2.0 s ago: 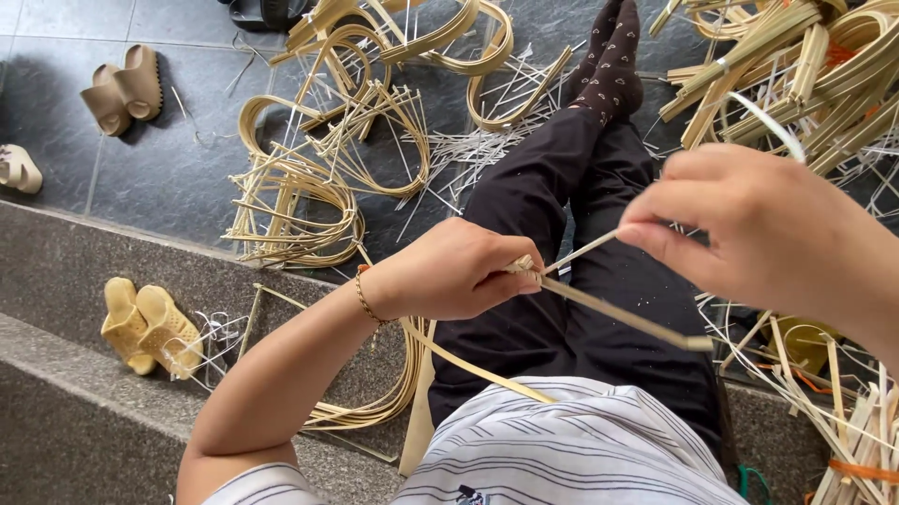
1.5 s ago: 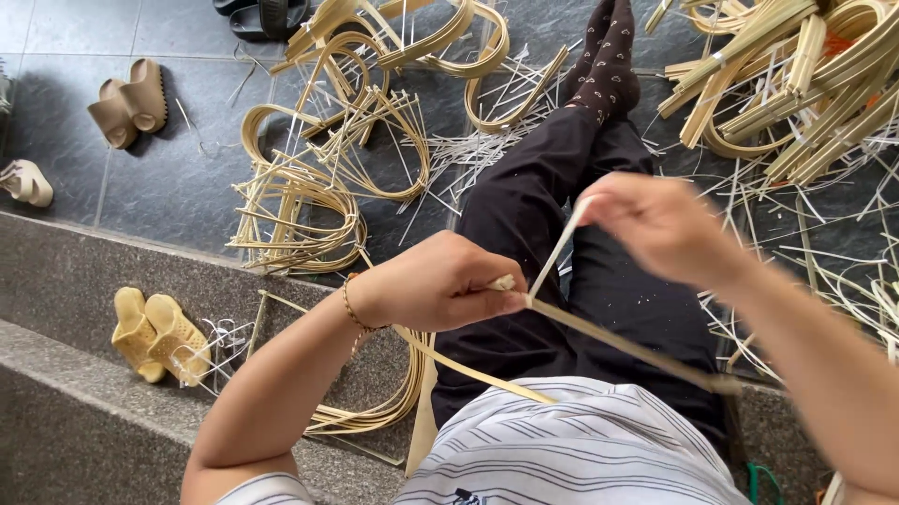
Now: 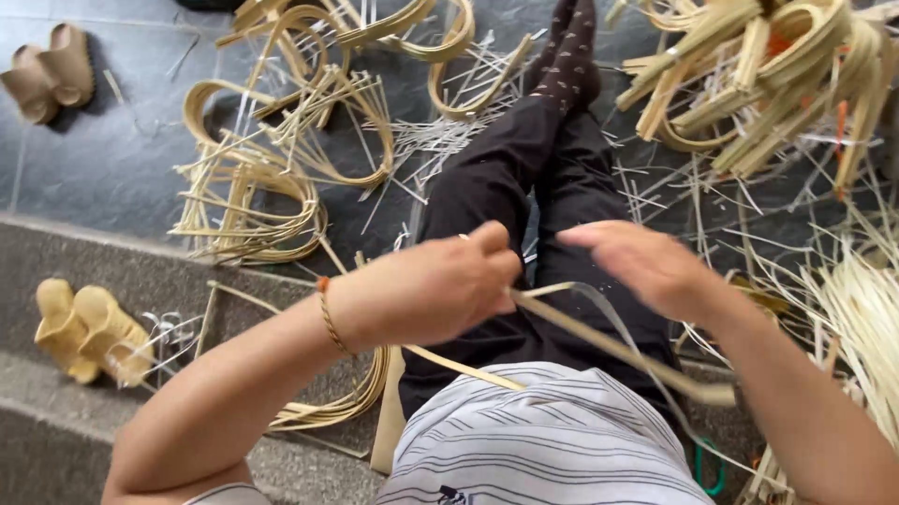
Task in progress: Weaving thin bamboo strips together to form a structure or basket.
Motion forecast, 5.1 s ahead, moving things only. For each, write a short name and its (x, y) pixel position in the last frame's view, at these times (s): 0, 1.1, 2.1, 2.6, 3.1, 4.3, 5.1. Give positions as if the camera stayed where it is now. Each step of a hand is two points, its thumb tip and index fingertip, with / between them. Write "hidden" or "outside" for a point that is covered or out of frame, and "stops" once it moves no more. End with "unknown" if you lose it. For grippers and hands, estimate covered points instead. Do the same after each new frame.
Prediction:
bent bamboo frame: (528, 302) (529, 262) (552, 260) (543, 260) (532, 240) (495, 254) (536, 263)
thin pale binding strip: (587, 292) (529, 315) (540, 313) (539, 305) (528, 295) (579, 280) (556, 314)
left hand: (511, 310)/(487, 292) (512, 272)/(505, 265) (524, 263)/(518, 264) (518, 269)/(508, 267) (509, 258)/(503, 250) (482, 270)/(453, 264) (503, 275)/(496, 276)
right hand: (606, 258)/(576, 247) (548, 360)/(533, 361) (566, 360)/(554, 341) (573, 363)/(550, 339) (542, 346)/(533, 331) (603, 291)/(613, 254) (586, 357)/(597, 350)

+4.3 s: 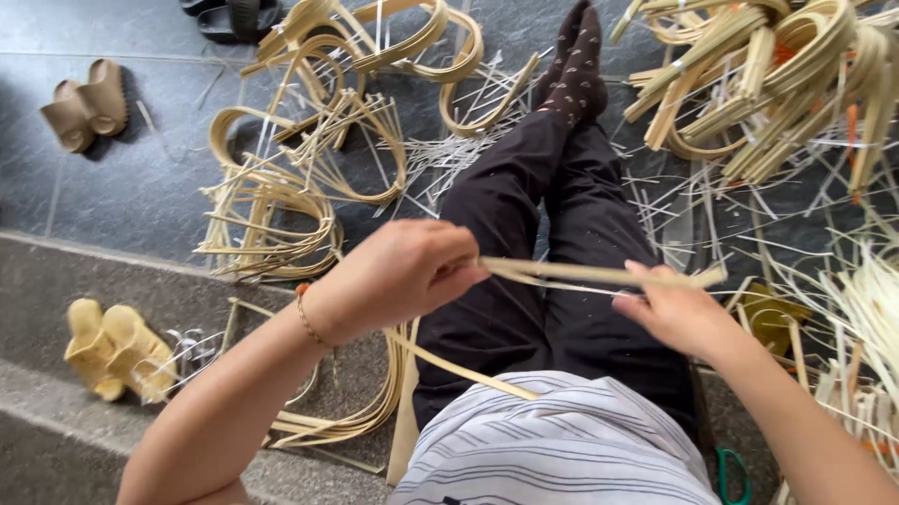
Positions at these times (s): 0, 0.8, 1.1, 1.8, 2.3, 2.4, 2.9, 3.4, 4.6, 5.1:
bent bamboo frame: (499, 264) (539, 273) (540, 329) (528, 282) (519, 280) (521, 291) (528, 311) (531, 311) (548, 308) (562, 345)
thin pale binding strip: (583, 289) (559, 323) (538, 268) (569, 290) (538, 235) (535, 243) (535, 257) (548, 260) (575, 274) (560, 298)
left hand: (486, 279)/(457, 274) (507, 285)/(499, 285) (524, 337)/(502, 320) (508, 283)/(497, 284) (494, 276)/(466, 282) (486, 281)/(466, 287) (508, 310)/(490, 305) (513, 305)/(492, 303) (534, 328)/(522, 303) (540, 345)/(525, 333)
right hand: (607, 300)/(616, 264) (590, 365)/(600, 358) (545, 262)/(541, 272) (613, 297)/(590, 289) (559, 216)/(558, 223) (554, 238)/(552, 230) (544, 252)/(536, 261) (562, 252)/(557, 266) (603, 258)/(591, 263) (567, 293)/(575, 298)

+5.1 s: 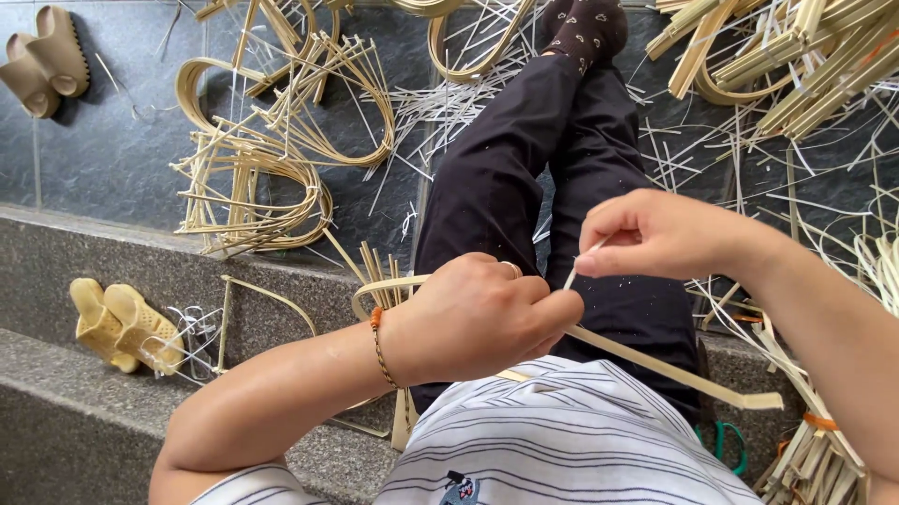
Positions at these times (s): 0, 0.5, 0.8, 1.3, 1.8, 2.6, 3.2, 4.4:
bent bamboo frame: (579, 334) (567, 266) (574, 300) (567, 299) (572, 308) (578, 297) (568, 305) (575, 301)
thin pale binding strip: (576, 272) (573, 295) (565, 263) (585, 269) (582, 253) (562, 310) (574, 253) (564, 306)
left hand: (554, 333)/(537, 321) (537, 265)/(518, 268) (551, 306)/(534, 295) (547, 294)/(522, 299) (553, 298)/(528, 297) (537, 299)/(533, 294) (551, 310)/(534, 303) (542, 298)/(534, 295)
right hand: (584, 268)/(593, 272) (606, 335)/(606, 322) (569, 271)/(563, 276) (610, 273)/(608, 261) (605, 231)/(593, 234) (572, 345)/(558, 343) (581, 266)/(575, 273) (570, 335)/(556, 334)

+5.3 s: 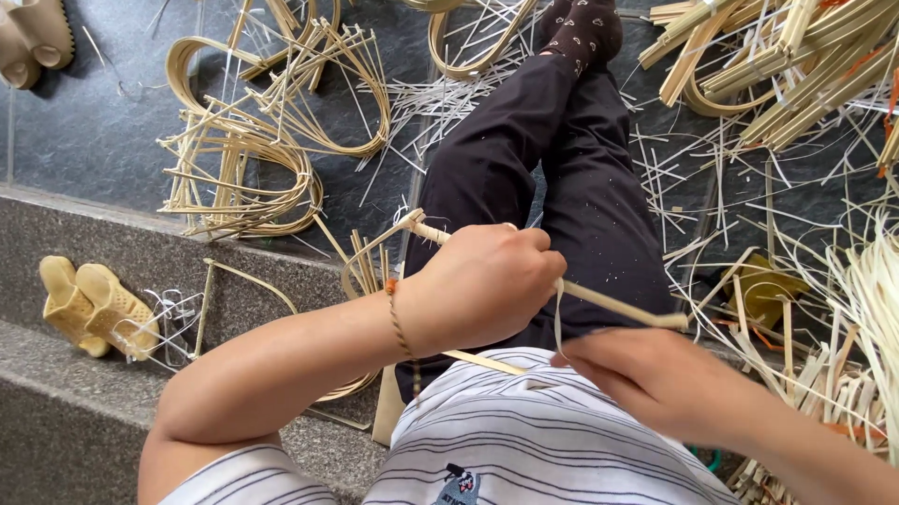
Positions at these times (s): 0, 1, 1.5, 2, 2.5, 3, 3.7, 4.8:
bent bamboo frame: (573, 289) (579, 316) (446, 252) (442, 254) (439, 245) (441, 241) (448, 246) (456, 253)
thin pale binding strip: (558, 323) (561, 325) (568, 312) (583, 264) (592, 290) (566, 324) (593, 279) hidden
left hand: (547, 293)/(532, 289) (552, 314)/(544, 306) (547, 316)/(541, 310) (555, 317)/(540, 312) (545, 309)/(532, 306) (553, 306)/(534, 304) (561, 316)/(539, 311) (557, 332)/(548, 323)
right hand: (584, 364)/(564, 356) (580, 368)/(558, 349) (579, 321)/(567, 322) (596, 274)/(591, 286) (622, 298)/(616, 304) (599, 372)/(570, 365) (611, 289)/(598, 302) (571, 328)/(557, 331)

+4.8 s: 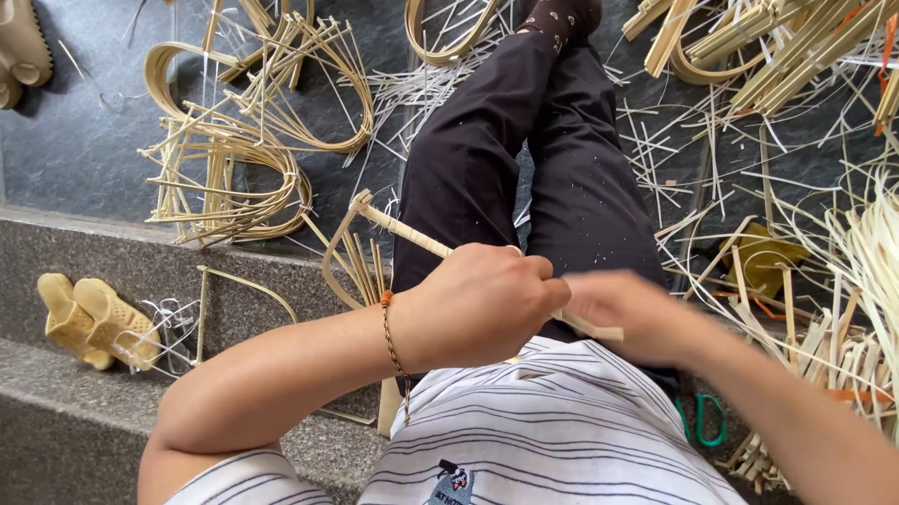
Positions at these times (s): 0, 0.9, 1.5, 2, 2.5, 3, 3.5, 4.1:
bent bamboo frame: (435, 247) (411, 218) (408, 219) (359, 235) (343, 245) (289, 292) (339, 267) (360, 271)
thin pale binding strip: hidden (539, 235) (492, 247) (451, 311) (434, 322) (377, 361) (443, 331) (472, 354)
long thin white binding strip: hidden hidden hidden hidden hidden hidden (722, 205) (567, 232)
left hand: (543, 318)/(534, 311) (522, 296)/(526, 283) (497, 289)/(500, 277) (445, 305)/(464, 290) (433, 310)/(447, 294) (372, 345)/(375, 337) (433, 319)/(453, 302) (468, 338)/(483, 323)
right hand: (560, 313)/(548, 317) (702, 210)/(720, 177) (643, 299)/(636, 292) (599, 226)/(609, 209) (605, 256)/(604, 259) (580, 185)/(572, 166) (741, 197)/(736, 195) (533, 288)/(538, 275)

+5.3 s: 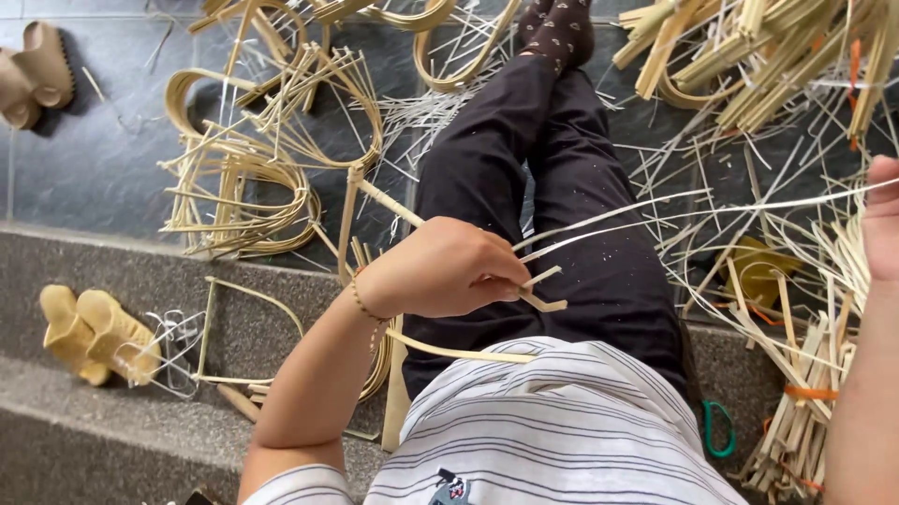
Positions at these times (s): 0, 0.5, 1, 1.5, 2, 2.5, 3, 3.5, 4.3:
bent bamboo frame: (410, 216) (394, 234) (390, 234) (402, 238) (402, 236) (382, 242) (399, 267) (400, 262) (412, 264)
thin pale binding strip: (544, 275) (557, 257) (557, 275) (573, 293) (542, 333) hidden hidden hidden hidden
long thin white binding strip: (730, 209) (546, 275) (543, 305) (548, 314) (548, 307) (618, 274) (608, 346) (556, 304) (614, 330)
left hand: (510, 296)/(520, 289) (517, 280)/(523, 274) (515, 291)/(521, 282) (520, 303)/(527, 295) (512, 291)/(540, 271) (511, 289)/(522, 258) (509, 304)/(499, 303) (511, 297)/(510, 291) (532, 314)/(518, 298)

